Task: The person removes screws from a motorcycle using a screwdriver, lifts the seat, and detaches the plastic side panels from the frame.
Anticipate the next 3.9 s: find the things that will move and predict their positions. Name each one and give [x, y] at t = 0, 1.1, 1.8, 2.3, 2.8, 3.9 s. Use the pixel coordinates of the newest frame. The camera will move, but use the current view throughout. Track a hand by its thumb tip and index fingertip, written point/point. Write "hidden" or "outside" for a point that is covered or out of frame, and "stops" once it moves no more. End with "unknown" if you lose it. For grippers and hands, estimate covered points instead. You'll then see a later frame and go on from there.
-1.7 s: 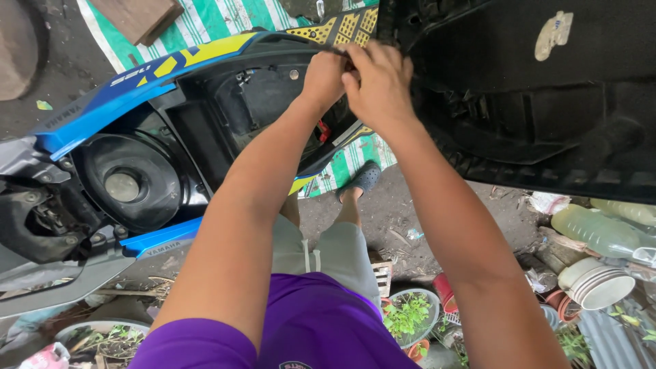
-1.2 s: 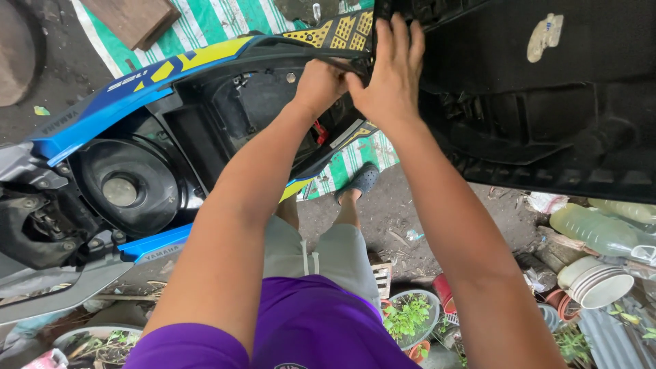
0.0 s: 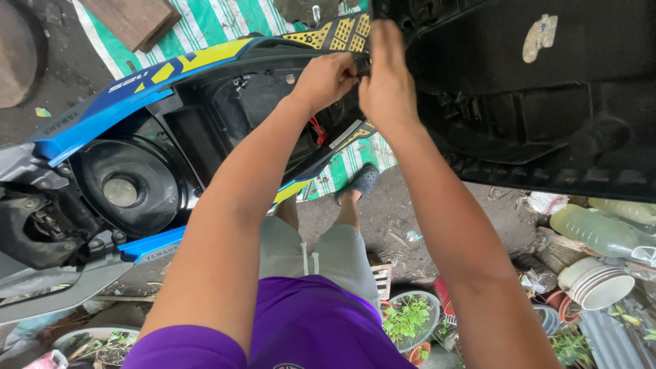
black T-handle socket wrench: [361, 65] [347, 77] [363, 57] [368, 92] [365, 146] [380, 95]
left hand: [349, 81]/[350, 74] [340, 77]/[346, 82] [367, 72]/[364, 72] [369, 113]/[368, 108] [365, 150]/[366, 146] [377, 109]/[381, 100]
right hand: [364, 77]/[376, 25] [348, 72]/[396, 25] [371, 71]/[374, 62] [372, 109]/[376, 105] [367, 158]/[371, 150] [385, 108]/[387, 100]

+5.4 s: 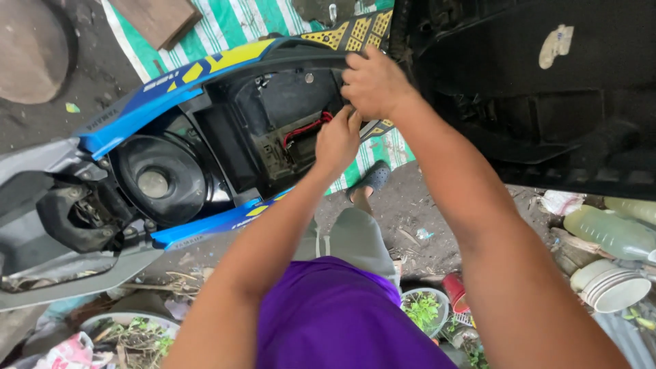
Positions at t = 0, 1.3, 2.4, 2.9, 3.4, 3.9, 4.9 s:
black T-handle socket wrench: [357, 100] [384, 97] [380, 96] [373, 104] [380, 104] [383, 94] [385, 108]
left hand: [358, 109]/[358, 120] [239, 157]/[219, 131] [229, 163]/[219, 141] stops
right hand: [353, 102]/[350, 88] [396, 106]/[376, 91] [383, 92]/[359, 93] [374, 114]/[378, 96] [393, 104]/[373, 109] [378, 95]/[396, 63] [399, 96]/[383, 79]

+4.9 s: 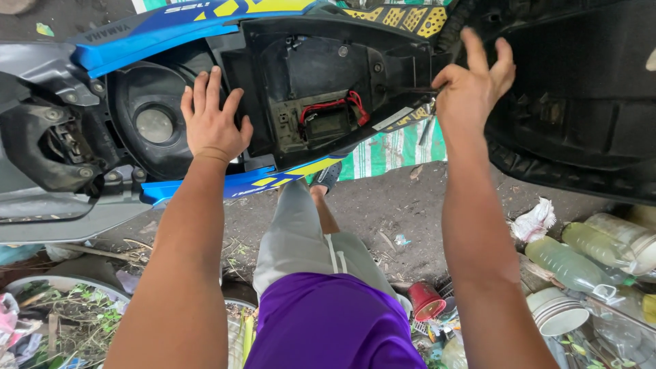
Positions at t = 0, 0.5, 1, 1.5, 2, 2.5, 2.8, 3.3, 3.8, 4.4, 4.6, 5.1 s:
black T-handle socket wrench: [435, 92] [430, 88] [437, 84] [424, 92] [428, 88] [443, 82] [429, 92] [440, 78] [432, 84] [431, 84] [447, 74] [447, 65]
right hand: [452, 82]/[442, 59] [452, 84]/[425, 84] [447, 87]/[440, 52] [439, 85]/[414, 94] [449, 98]/[426, 78] [436, 81]/[461, 43] [454, 91]/[421, 89] [443, 83]/[451, 60] [441, 78]/[432, 70] [441, 79]/[427, 86] [444, 80]/[465, 49] [443, 74]/[470, 40]

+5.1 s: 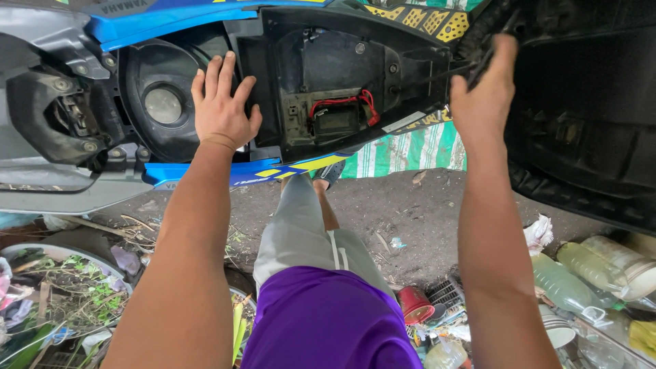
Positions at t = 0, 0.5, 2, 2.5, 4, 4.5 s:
black T-handle socket wrench: [466, 72] [473, 60] [455, 90] [473, 170] [462, 170] [432, 173]
red battery cable: [351, 99] [351, 99] [351, 99] [353, 97] [348, 85] [348, 85]
left hand: [255, 106]/[252, 80] [255, 104]/[252, 79] [255, 97]/[250, 70] [369, 117]/[377, 108] [295, 79]/[298, 29] [266, 174]/[259, 155]
right hand: [461, 81]/[493, 49] [481, 80]/[481, 55] [463, 107]/[468, 66] [490, 201]/[475, 192] [473, 191]/[533, 141] [442, 197]/[443, 180]

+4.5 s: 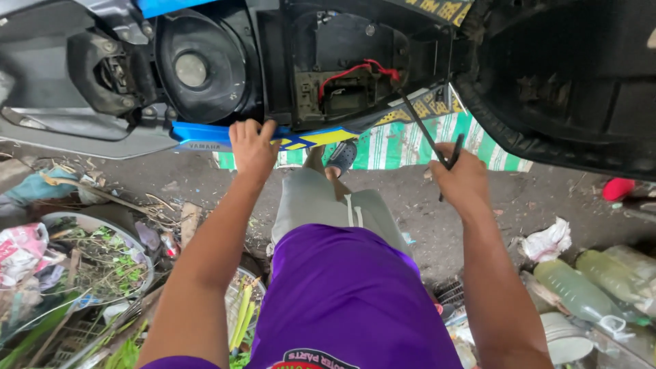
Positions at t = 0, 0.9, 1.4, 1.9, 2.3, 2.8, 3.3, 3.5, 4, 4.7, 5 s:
black T-handle socket wrench: [430, 141] [374, 173] [343, 165] [352, 147] [356, 148] [443, 162] [408, 163] [405, 158] [364, 155] [347, 140] [344, 142]
blue and yellow Yamaha side panel: [269, 137] [267, 145] [265, 146] [268, 143] [264, 142] [264, 143] [269, 141] [270, 142] [266, 146] [263, 150] [262, 149]
left hand: [278, 146]/[271, 124] [281, 155]/[278, 139] [277, 151]/[278, 143] [281, 152]/[281, 136] [286, 154]/[289, 142] [328, 168]/[325, 161] [293, 150]/[280, 126] [290, 153]/[277, 128] [284, 158]/[286, 146] stops
right hand: [439, 164]/[442, 149] [419, 196]/[401, 182] [373, 182]/[357, 176] [378, 164]/[368, 166] [380, 163]/[370, 164] [504, 212]/[478, 179] [463, 200]/[441, 171] [458, 194]/[436, 166] [402, 174]/[389, 168] [376, 145]/[365, 142] [374, 153]/[365, 148]

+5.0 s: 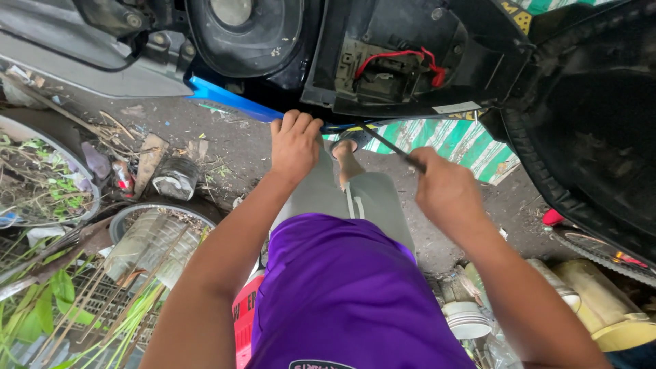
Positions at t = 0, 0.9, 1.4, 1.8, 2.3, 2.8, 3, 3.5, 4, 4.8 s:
black T-handle socket wrench: [395, 149] [403, 140] [426, 137] [419, 143] [444, 124] [401, 139] [413, 144] [405, 141] [414, 125] [414, 136]
left hand: [309, 137]/[319, 125] [403, 152]/[416, 106] [418, 135]/[402, 124] [417, 141]/[396, 140] [429, 143]/[435, 145] [398, 139]/[399, 127] [394, 137]/[393, 128] [403, 133]/[400, 124] [404, 133]/[404, 116] [404, 132]/[401, 127]
right hand: [426, 172]/[416, 163] [390, 135]/[404, 110] [420, 138]/[439, 148] [416, 142]/[438, 147] [425, 146]/[425, 123] [415, 146]/[411, 150] [429, 143]/[479, 88] [421, 142]/[416, 144] [427, 139]/[426, 123] [440, 138]/[420, 132]

